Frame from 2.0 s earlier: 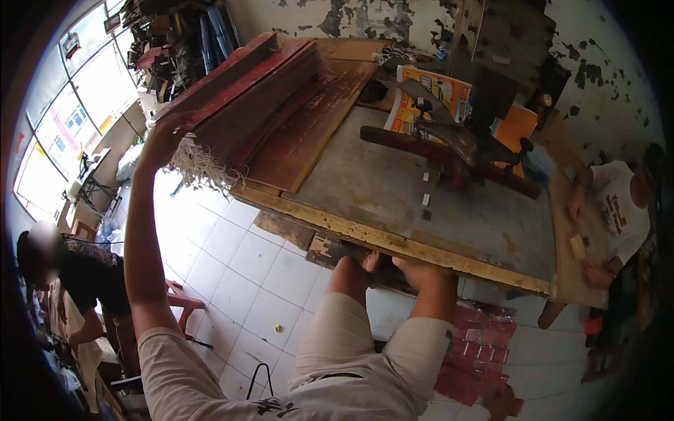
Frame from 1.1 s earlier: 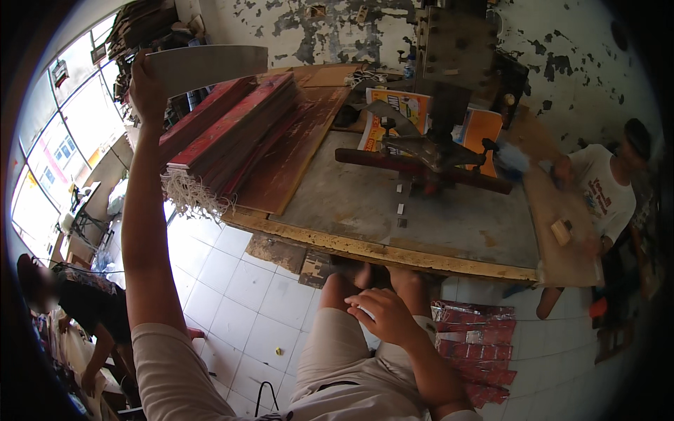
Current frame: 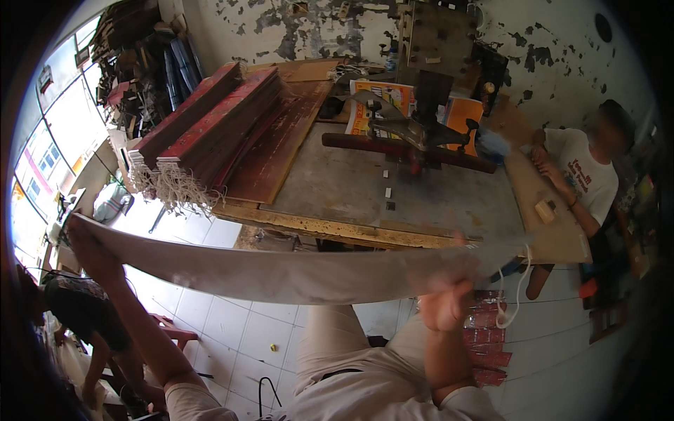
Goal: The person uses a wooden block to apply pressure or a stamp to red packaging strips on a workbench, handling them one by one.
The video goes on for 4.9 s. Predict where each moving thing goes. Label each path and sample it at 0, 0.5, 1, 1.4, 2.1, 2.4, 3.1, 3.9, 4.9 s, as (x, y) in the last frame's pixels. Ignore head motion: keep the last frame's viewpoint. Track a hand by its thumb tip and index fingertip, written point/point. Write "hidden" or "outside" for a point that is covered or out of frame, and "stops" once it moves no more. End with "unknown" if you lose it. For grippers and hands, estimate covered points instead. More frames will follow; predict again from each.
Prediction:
red printed packaging strip: (290, 276) (495, 277) (411, 257) (408, 261) stops
small wooden block: (544, 212) (544, 212) (544, 212) (544, 212) (544, 212) (544, 212) (545, 209) (419, 210) (412, 186)
left hand: (83, 228)/(78, 215) (370, 230)/(371, 204) (395, 246)/(400, 221) (389, 251)/(398, 224) (390, 254)/(398, 226) (391, 255)/(400, 225) (392, 247)/(395, 222) stops
right hand: (480, 289)/(459, 228) (530, 368)/(536, 355) (418, 341)/(409, 329) (428, 245)/(431, 221) (423, 241)/(427, 218) (424, 242)/(428, 218) (541, 215)/(548, 202) (425, 246)/(419, 228) (415, 204)/(417, 188)

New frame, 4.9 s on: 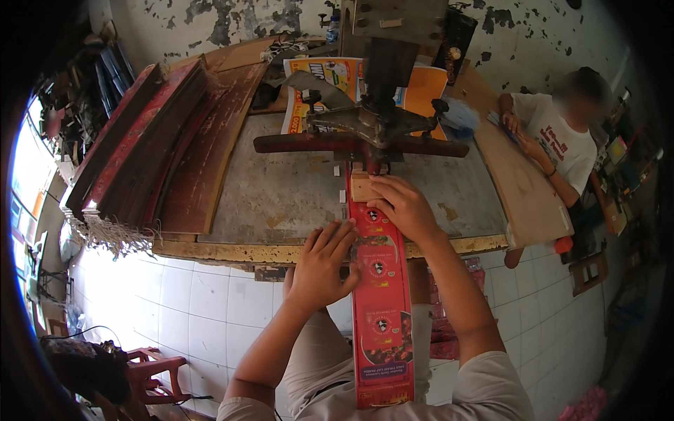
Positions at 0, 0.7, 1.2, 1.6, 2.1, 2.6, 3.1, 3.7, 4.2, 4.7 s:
red printed packaging strip: (379, 276) (376, 274) (376, 274) (376, 274) (378, 275) (375, 250) (372, 232) stops
small wooden block: (365, 187) (501, 192) (518, 182) (521, 177) (520, 185) stops
left hand: (355, 264)/(353, 232) (334, 286)/(331, 255) (334, 285)/(330, 259) (339, 284)/(333, 260) (362, 301)/(355, 276) (355, 278)/(353, 248) (348, 262)/(352, 229) (345, 263)/(352, 233) (349, 263)/(354, 235) (342, 264)/(356, 234)
right hand: (372, 203)/(372, 184) (500, 205)/(503, 192) (516, 194)/(521, 178) (516, 197)/(524, 183) (389, 271)/(391, 234) (383, 241)/(388, 206) (378, 218)/(386, 185) (384, 241)/(390, 204) stops

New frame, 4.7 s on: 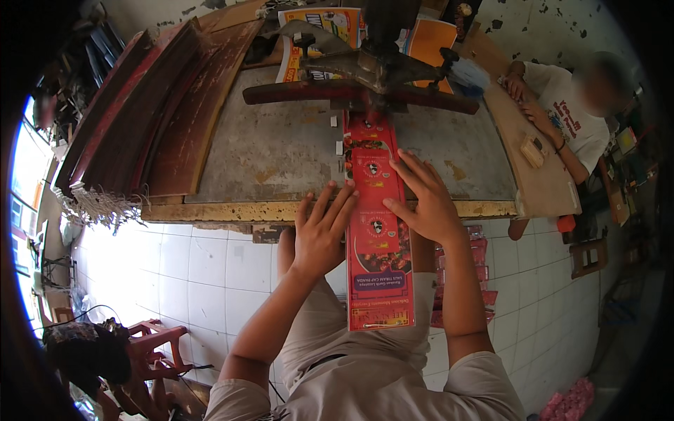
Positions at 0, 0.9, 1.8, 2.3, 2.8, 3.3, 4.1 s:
small wooden block: (533, 152) (508, 158) (363, 139) (371, 138) (505, 160) (537, 155) (539, 156)
left hand: (339, 224)/(354, 192) (337, 225)/(354, 192) (345, 226)/(358, 191) (343, 228)/(355, 193) (333, 243)/(325, 216) (335, 242)/(328, 220) (342, 247)/(334, 220)
right hand: (386, 203)/(394, 161) (511, 173)/(512, 156) (376, 157)/(369, 136) (376, 160)/(383, 139) (507, 182)/(512, 172) (537, 169)/(543, 158) (497, 176)/(511, 162)

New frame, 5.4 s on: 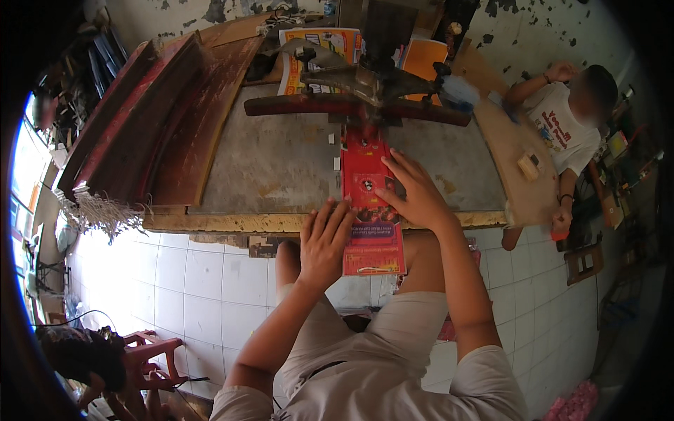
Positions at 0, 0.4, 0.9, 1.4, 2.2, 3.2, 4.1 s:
small wooden block: (529, 166) (529, 166) (529, 166) (529, 166) (527, 166) (361, 153) (367, 151)
left hand: (341, 239)/(351, 209) (340, 237)/(351, 208) (339, 236)/(351, 206) (345, 235)/(352, 207) (347, 240)/(351, 210) (360, 245)/(353, 206) (347, 241)/(352, 211)
right hand: (379, 193)/(388, 158) (379, 193)/(389, 158) (378, 192)/(388, 158) (380, 192)/(389, 158) (525, 169)/(528, 154) (367, 172)/(355, 155) (374, 174)/(380, 154)

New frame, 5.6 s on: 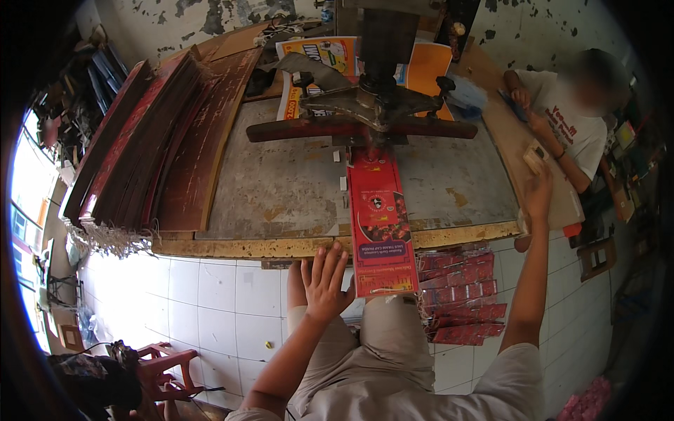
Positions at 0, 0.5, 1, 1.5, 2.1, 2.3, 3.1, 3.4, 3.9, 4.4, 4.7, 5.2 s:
red printed packaging strip: (378, 204) (376, 199) (379, 193) (377, 175) (363, 159) (367, 163) (371, 167) stops
left hand: (358, 280)/(341, 252) (369, 300)/(347, 252) (319, 141)/(319, 125) (335, 111)/(334, 101) (322, 126)/(322, 115) (315, 159)/(309, 142) (355, 235)/(353, 210) (354, 235)/(353, 210) (355, 235)/(355, 211) (357, 234)/(356, 211) (356, 235)/(355, 211) (380, 260)/(375, 220)
right hand: (529, 176)/(536, 162) (395, 252)/(400, 211) (386, 302)/(389, 263) (392, 287)/(389, 251) (378, 235)/(375, 205) (383, 232)/(383, 203) (382, 233)/(378, 204) (381, 234)/(378, 204) (382, 234)/(379, 204) (382, 234)/(381, 204) (382, 234)/(380, 204) (513, 173)/(521, 157)

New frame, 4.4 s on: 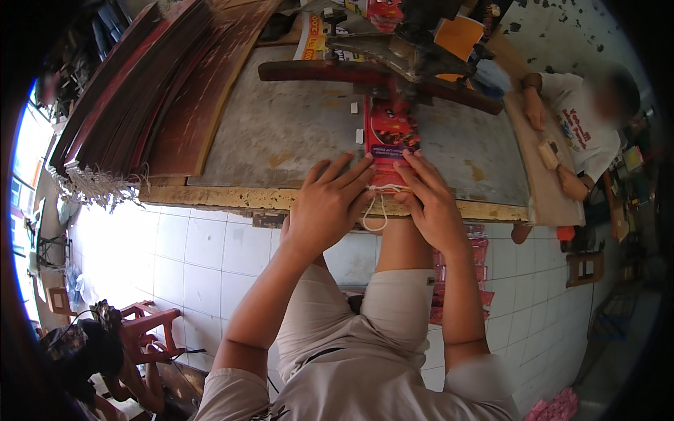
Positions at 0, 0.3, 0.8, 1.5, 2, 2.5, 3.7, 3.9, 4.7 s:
red printed packaging strip: (392, 125) (392, 128) (394, 130) (393, 134) (392, 98) (390, 106) (392, 134) stops
small wooden block: (549, 155) (549, 155) (549, 155) (512, 163) (398, 134) (392, 130) (496, 156) (548, 154) (548, 156)
left hand: (370, 194)/(371, 169) (368, 195)/(370, 168) (390, 225)/(391, 181) (421, 235)/(416, 191) (418, 233)/(414, 189) (419, 236)/(416, 190) (328, 233)/(320, 211) (316, 218)/(297, 195) (313, 219)/(293, 203)
right hand: (395, 198)/(398, 165) (394, 198)/(397, 165) (528, 161)/(537, 148) (514, 187)/(517, 169) (404, 170)/(397, 148) (399, 153)/(398, 132) (499, 183)/(504, 171) (544, 164)/(549, 158) (545, 170)/(553, 158)

